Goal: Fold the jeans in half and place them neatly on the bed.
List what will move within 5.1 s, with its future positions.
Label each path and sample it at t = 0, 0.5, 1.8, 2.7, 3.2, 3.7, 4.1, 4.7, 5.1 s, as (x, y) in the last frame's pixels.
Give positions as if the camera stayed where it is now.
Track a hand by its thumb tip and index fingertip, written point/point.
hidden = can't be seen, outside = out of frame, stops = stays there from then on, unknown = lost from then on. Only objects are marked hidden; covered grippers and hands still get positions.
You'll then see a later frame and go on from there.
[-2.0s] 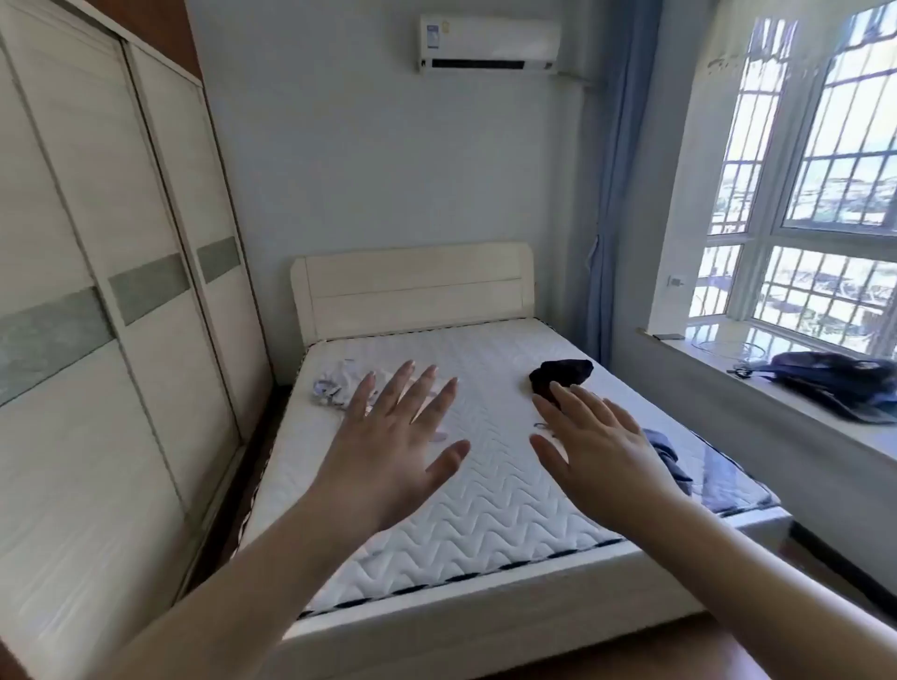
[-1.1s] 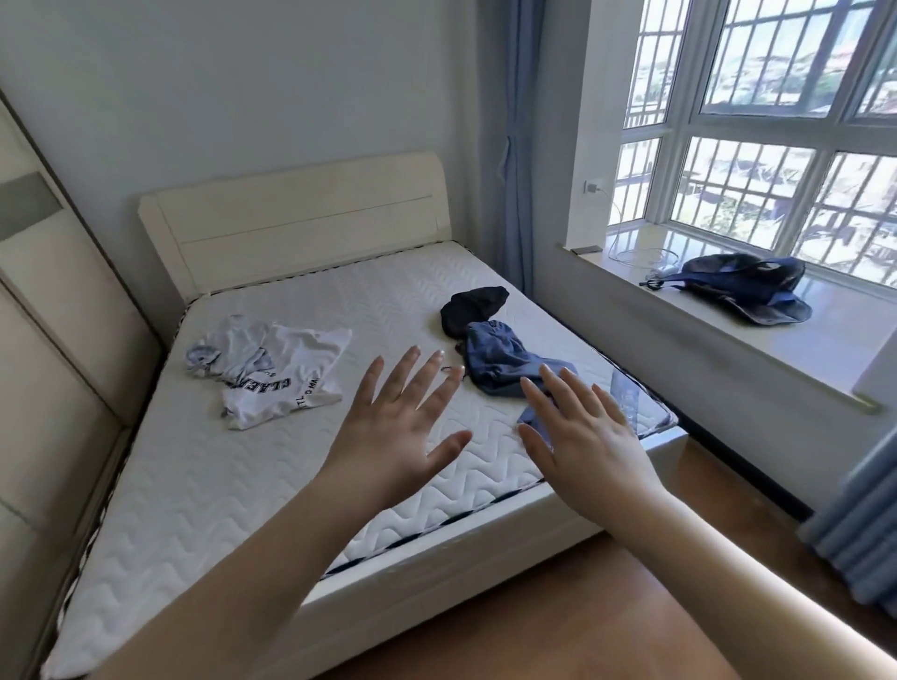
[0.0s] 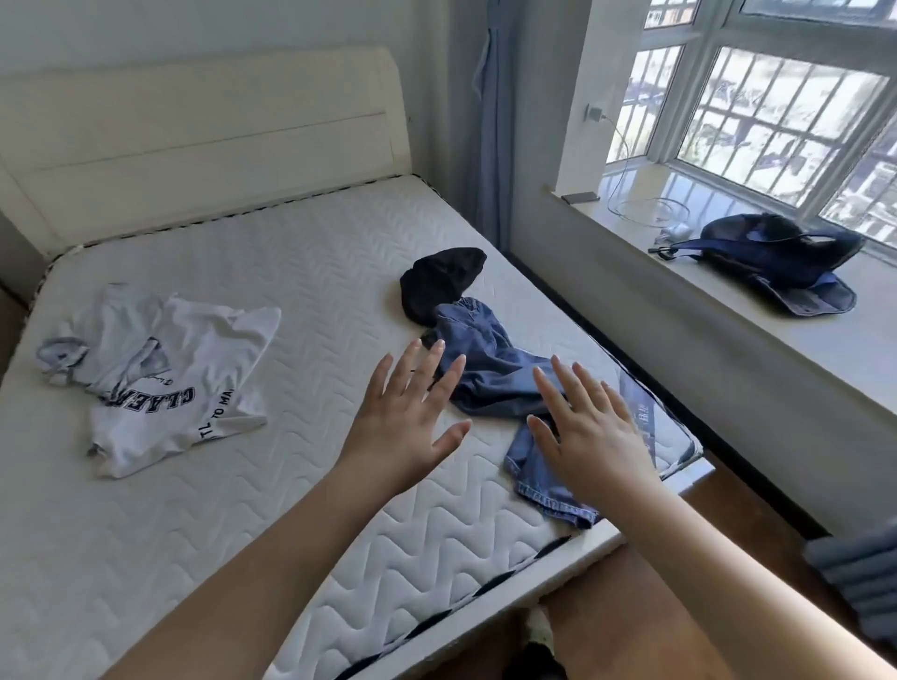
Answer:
blue jeans: (502, 379) (502, 379) (513, 372) (512, 379) (469, 368) (416, 415) (374, 406) (370, 421) (374, 417)
left hand: (468, 417)/(459, 348) (491, 324)/(484, 293) (470, 379)/(473, 373) (490, 390)/(493, 381) (411, 360)/(398, 369) (309, 369)/(316, 381) (273, 368)/(253, 333) (303, 351)/(288, 296) (228, 353)/(250, 331)
right hand: (531, 411)/(539, 358) (528, 318)/(528, 293) (522, 393)/(522, 391) (476, 374)/(474, 376) (461, 351)/(464, 346) (417, 380)/(425, 363) (411, 374)/(402, 376) (363, 315)/(364, 325) (435, 296)/(418, 303)

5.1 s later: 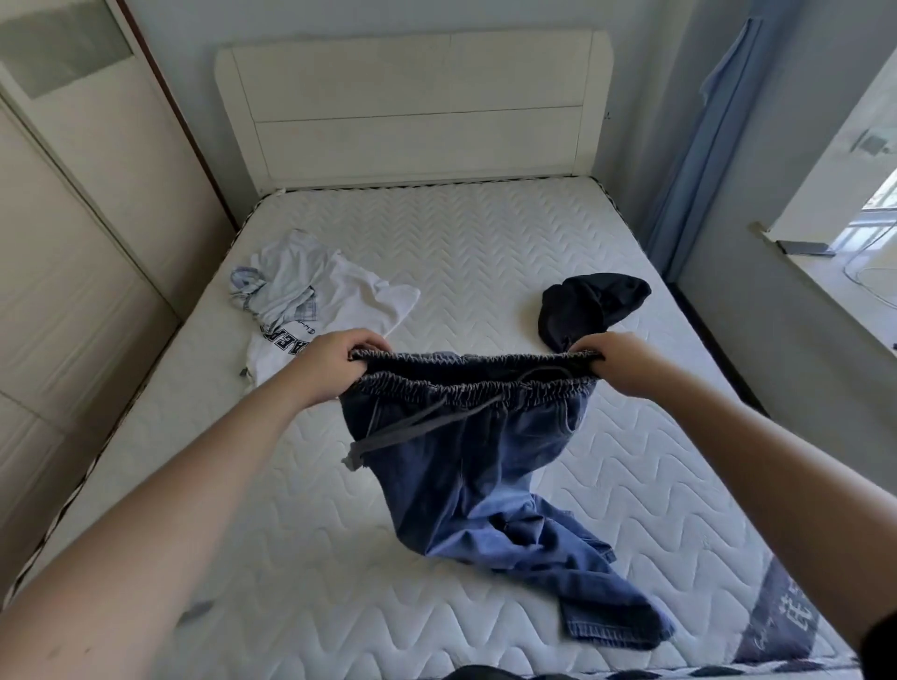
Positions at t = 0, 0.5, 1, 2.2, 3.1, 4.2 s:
blue jeans: (484, 484) (480, 488) (474, 428) (472, 147) (497, 186) (469, 218)
left hand: (363, 360)/(389, 346) (375, 358)/(389, 363) (372, 310)/(374, 270) outside outside outside
right hand: (594, 358)/(571, 358) (587, 366)/(566, 358) (581, 297)/(603, 293) outside outside outside

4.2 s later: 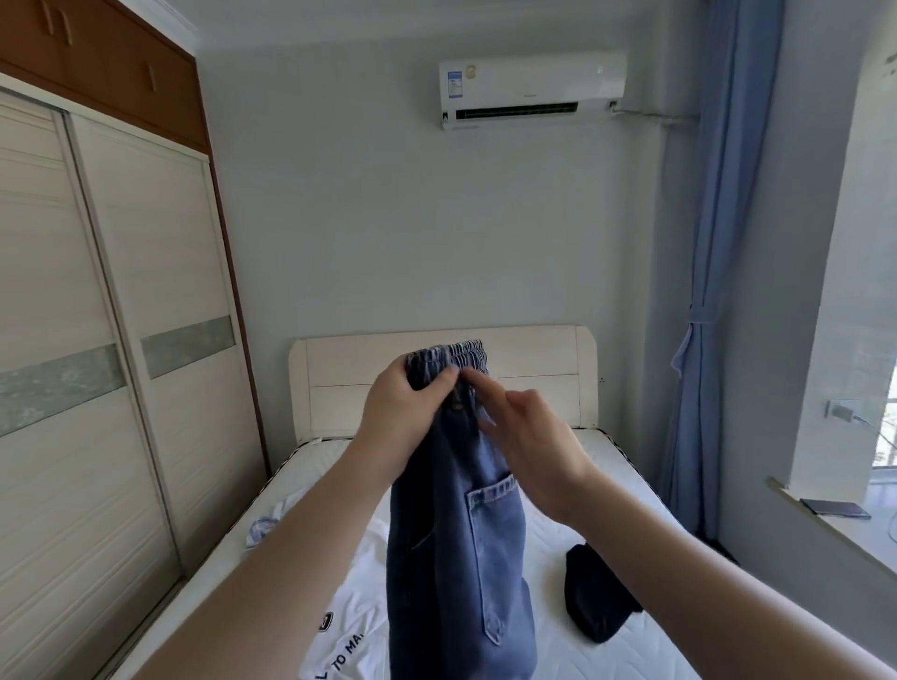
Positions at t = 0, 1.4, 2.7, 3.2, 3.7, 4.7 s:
blue jeans: (460, 540) (509, 545) (584, 519) (723, 557) outside outside
left hand: (458, 362)/(445, 365) (478, 408)/(484, 359) (409, 410)/(411, 383) (493, 495)/(485, 476) outside outside
right hand: (501, 390)/(464, 390) (496, 387)/(505, 378) (687, 441)/(677, 448) (797, 412)/(792, 382) outside/(653, 679) outside

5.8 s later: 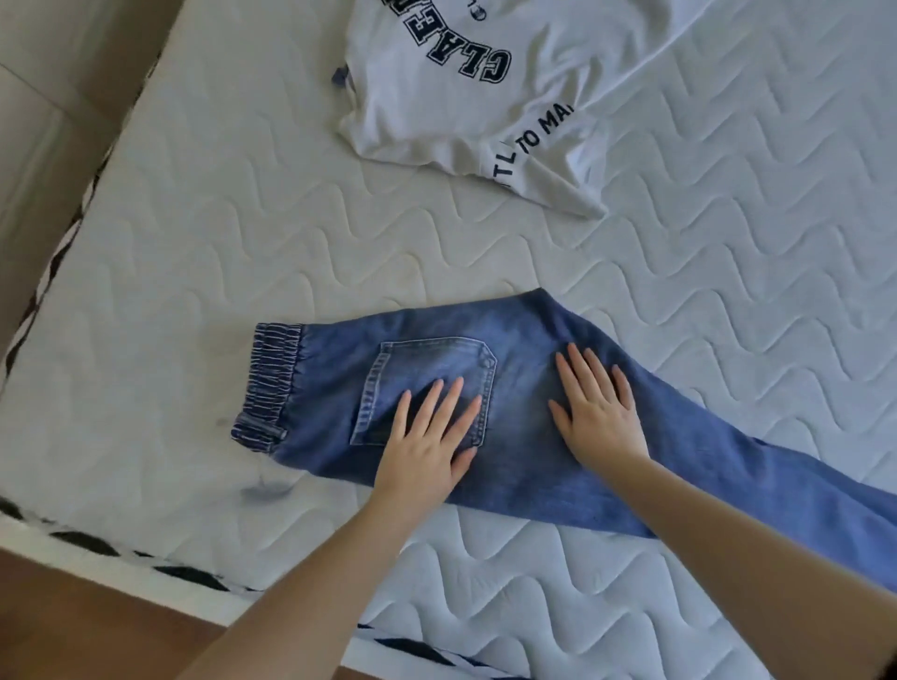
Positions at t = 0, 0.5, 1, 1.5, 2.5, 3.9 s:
blue jeans: (540, 421) (540, 421) (540, 421) (532, 411) (536, 419) (636, 432)
left hand: (468, 448)/(468, 396) (534, 473)/(546, 431) (760, 546)/(817, 513) (804, 570)/(777, 565) (486, 498)/(477, 501) outside
right hand: (554, 401)/(565, 355) (696, 463)/(707, 419) outside outside (647, 501)/(637, 470) outside

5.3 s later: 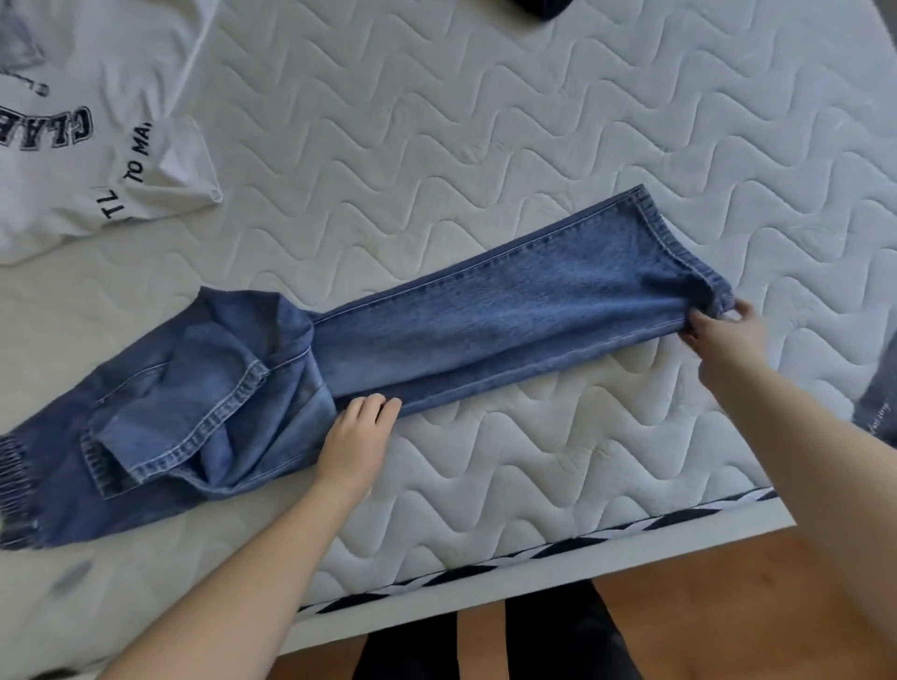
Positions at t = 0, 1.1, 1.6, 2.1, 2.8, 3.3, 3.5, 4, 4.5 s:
blue jeans: (357, 358) (521, 334) (542, 328) (485, 327) (379, 376) (337, 376) (343, 376) (336, 368) (342, 365)
left hand: (366, 444)/(384, 411) (616, 230)/(596, 220) (638, 201)/(642, 196) (556, 241)/(538, 229) (263, 283)/(263, 292) (235, 322)/(198, 334) (246, 331)/(246, 307) (225, 295)/(225, 287) (215, 282)/(205, 301)
right hand: (689, 312)/(719, 301) (706, 309)/(721, 332) (718, 311)/(727, 324) (736, 308)/(746, 332) (388, 326)/(381, 297) (324, 318)/(326, 308) (333, 323)/(334, 316) (347, 323)/(346, 313) (339, 284)/(348, 283)

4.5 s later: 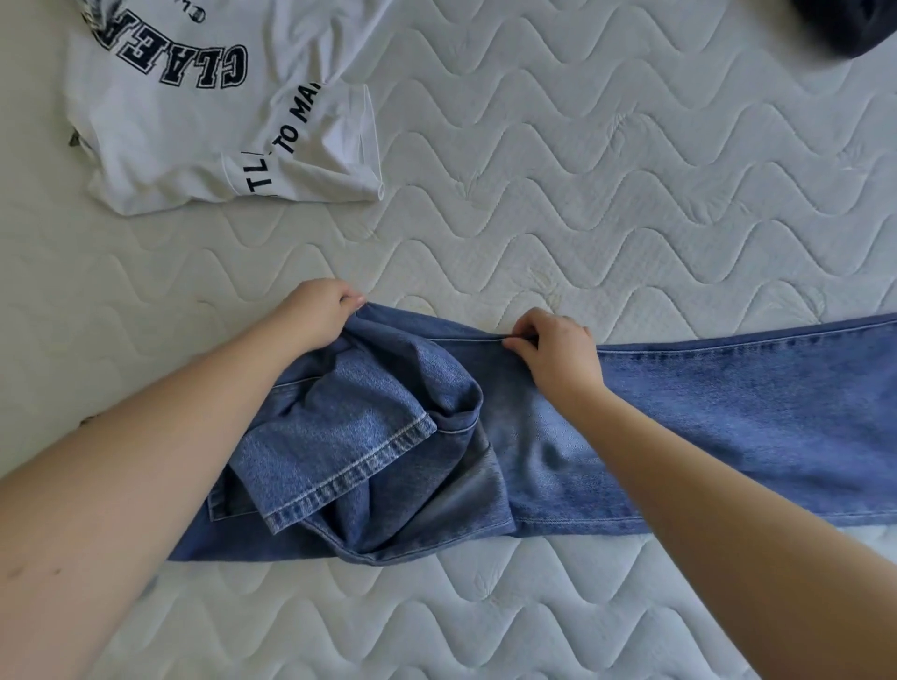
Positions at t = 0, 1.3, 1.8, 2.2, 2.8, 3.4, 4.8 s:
blue jeans: (491, 435) (496, 440) (498, 430) (492, 434) (491, 447) (508, 574) (848, 450)
left hand: (358, 295)/(344, 317) (417, 349)/(421, 350) (420, 326)/(410, 333) (394, 300)/(391, 294) (332, 442)/(313, 375) (422, 539)/(417, 490) outside
right hand: (507, 335)/(517, 336) (525, 353)/(531, 350) (521, 333)/(544, 329) (517, 348)/(519, 329) (398, 435)/(403, 420) (385, 618)/(418, 538) outside

